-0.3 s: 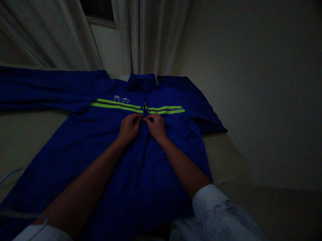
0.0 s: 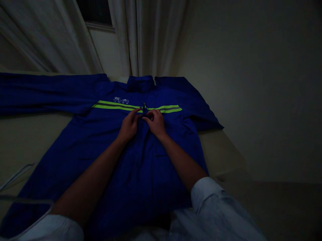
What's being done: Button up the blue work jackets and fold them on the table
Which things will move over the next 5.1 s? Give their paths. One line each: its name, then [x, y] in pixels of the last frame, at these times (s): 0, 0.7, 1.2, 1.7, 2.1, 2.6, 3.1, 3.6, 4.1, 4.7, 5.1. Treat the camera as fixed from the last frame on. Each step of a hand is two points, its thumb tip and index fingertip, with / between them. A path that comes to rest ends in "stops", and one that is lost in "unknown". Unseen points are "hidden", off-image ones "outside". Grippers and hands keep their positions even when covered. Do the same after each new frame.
left hand: [139, 117]/[141, 112] [141, 132]/[141, 134] [142, 129]/[141, 129] [143, 140]/[137, 149] [145, 154]/[133, 157] [145, 160]/[134, 163] [148, 154]/[135, 157] stops
right hand: [144, 118]/[145, 118] [140, 139]/[140, 140] [141, 136]/[142, 138] [134, 165]/[138, 157] [139, 173]/[138, 171] [141, 169]/[140, 171] [142, 168]/[142, 169] stops

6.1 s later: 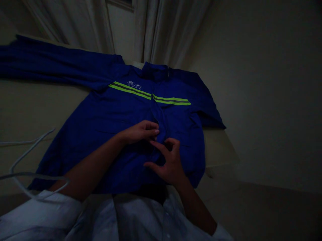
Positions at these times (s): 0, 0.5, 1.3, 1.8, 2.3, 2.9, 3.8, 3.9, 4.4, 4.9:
blue work jacket with neon stripes: [150, 125] [154, 126] [151, 127] [153, 126] [153, 123] [142, 118] [143, 118] [143, 119] [146, 118] [146, 122]
left hand: [162, 134]/[157, 136] [152, 131]/[153, 126] [147, 124]/[150, 125] [162, 115]/[164, 112] [162, 97]/[160, 88] [150, 87]/[150, 82] [147, 86]/[149, 84] [146, 87]/[149, 87] [154, 88]/[155, 85] [143, 111]/[145, 104]
right hand: [147, 160]/[154, 142] [195, 149]/[200, 145] [154, 160]/[150, 151] [164, 164]/[162, 156] [163, 167]/[164, 159] [148, 117]/[151, 107] [148, 117]/[151, 108] [148, 118]/[151, 108] [146, 121]/[146, 111] [152, 115]/[153, 111]

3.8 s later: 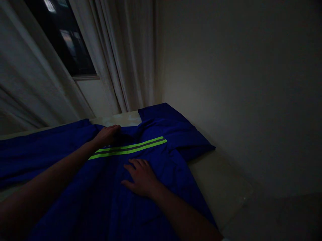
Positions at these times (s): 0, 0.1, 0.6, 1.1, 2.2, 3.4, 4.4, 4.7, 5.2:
blue work jacket with neon stripes: [118, 184] [119, 184] [120, 184] [122, 188] [122, 190] [121, 190] [120, 191] stops
left hand: [117, 139]/[120, 135] [117, 141]/[121, 138] [124, 140]/[125, 135] [115, 175]/[118, 162] [117, 201]/[125, 175] [121, 197]/[124, 197] [117, 199]/[125, 192] [114, 199]/[121, 196] [116, 203]/[119, 200]
right hand: [121, 184]/[124, 166] [121, 184]/[124, 166] [117, 193]/[116, 176] [127, 175]/[127, 169] [129, 177]/[134, 179] [131, 192]/[128, 192] [123, 193]/[125, 195] [126, 196]/[125, 196] [126, 199]/[123, 199]

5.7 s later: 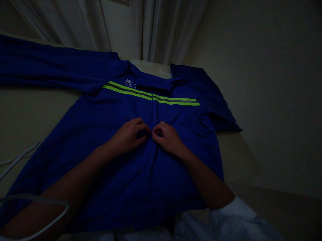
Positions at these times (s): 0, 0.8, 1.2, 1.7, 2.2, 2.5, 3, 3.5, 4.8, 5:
right hand: [152, 134]/[152, 134] [151, 137]/[152, 133] [154, 140]/[153, 133] [155, 135]/[156, 134] [155, 131]/[155, 131] [152, 137]/[156, 134] [155, 133]/[156, 133] [158, 132]/[159, 133] [154, 131]/[154, 134] [155, 130]/[156, 136]

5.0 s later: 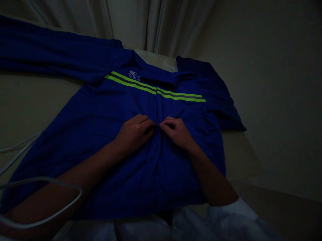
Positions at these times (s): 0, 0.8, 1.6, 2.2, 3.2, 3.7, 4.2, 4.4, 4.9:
left hand: [152, 127]/[154, 128] [152, 126]/[154, 127] [157, 125]/[155, 121] [151, 129]/[153, 129] [151, 129]/[151, 128] [152, 127]/[150, 128] [152, 127]/[149, 129] [152, 128]/[150, 127] [152, 128]/[152, 127]
right hand: [160, 125]/[160, 131] [159, 127]/[158, 127] [158, 128]/[158, 128] [157, 130]/[157, 131] [156, 126]/[156, 126] [157, 125]/[155, 125] [157, 129]/[154, 126] stops

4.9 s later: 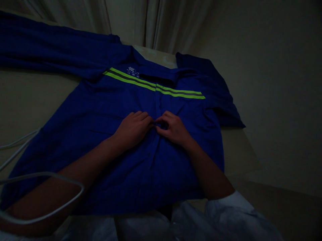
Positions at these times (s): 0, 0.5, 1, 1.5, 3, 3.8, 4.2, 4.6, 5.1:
blue work jacket with neon stripes: [153, 121] [153, 121] [153, 121] [153, 123] [148, 128] stops
left hand: [152, 125]/[151, 124] [152, 124]/[152, 125] [151, 124]/[152, 124] [150, 125]/[152, 124] [148, 154]/[152, 155] [148, 152]/[150, 154] [151, 152]/[154, 153] [147, 151]/[151, 154] [148, 153]/[152, 155]
right hand: [156, 127]/[155, 124] [156, 127]/[156, 124] [156, 127]/[156, 124] [156, 128]/[156, 124] [160, 153]/[160, 150] [159, 152]/[167, 145] [160, 152]/[168, 146] [160, 153]/[167, 148] [161, 151]/[165, 150]

